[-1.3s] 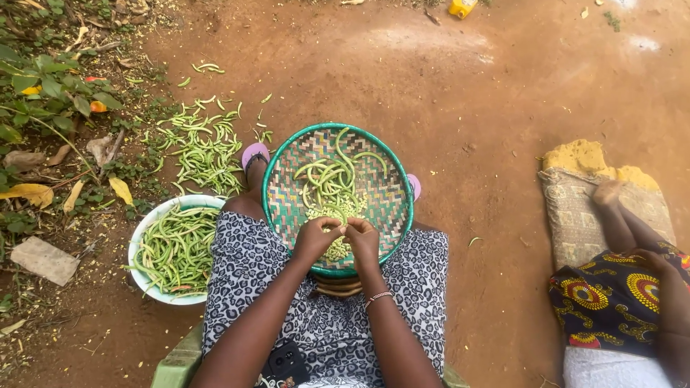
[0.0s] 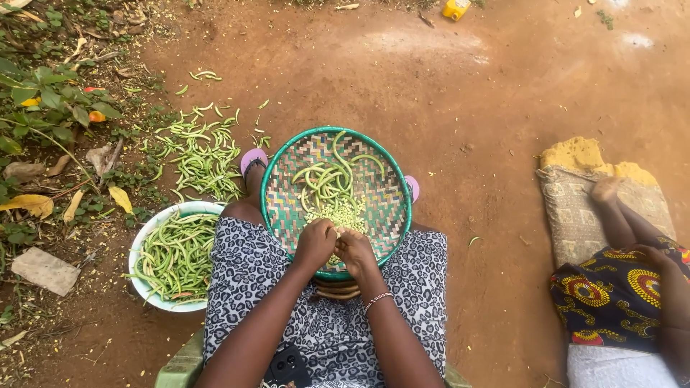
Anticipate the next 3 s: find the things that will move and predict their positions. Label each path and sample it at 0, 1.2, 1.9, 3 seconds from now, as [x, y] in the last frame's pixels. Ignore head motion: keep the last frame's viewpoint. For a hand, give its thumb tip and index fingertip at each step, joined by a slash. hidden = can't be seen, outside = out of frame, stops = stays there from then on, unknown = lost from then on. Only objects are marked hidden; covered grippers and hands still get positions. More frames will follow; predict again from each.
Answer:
green bean pod: [337, 237] [331, 240] [337, 245] [361, 232]
left hand: [331, 230]/[333, 235] [328, 223]/[331, 231] [334, 232]/[330, 244] [334, 246]/[340, 245]
right hand: [340, 228]/[338, 233] [337, 234]/[333, 236] [340, 231]/[338, 233] [376, 222]/[372, 229]

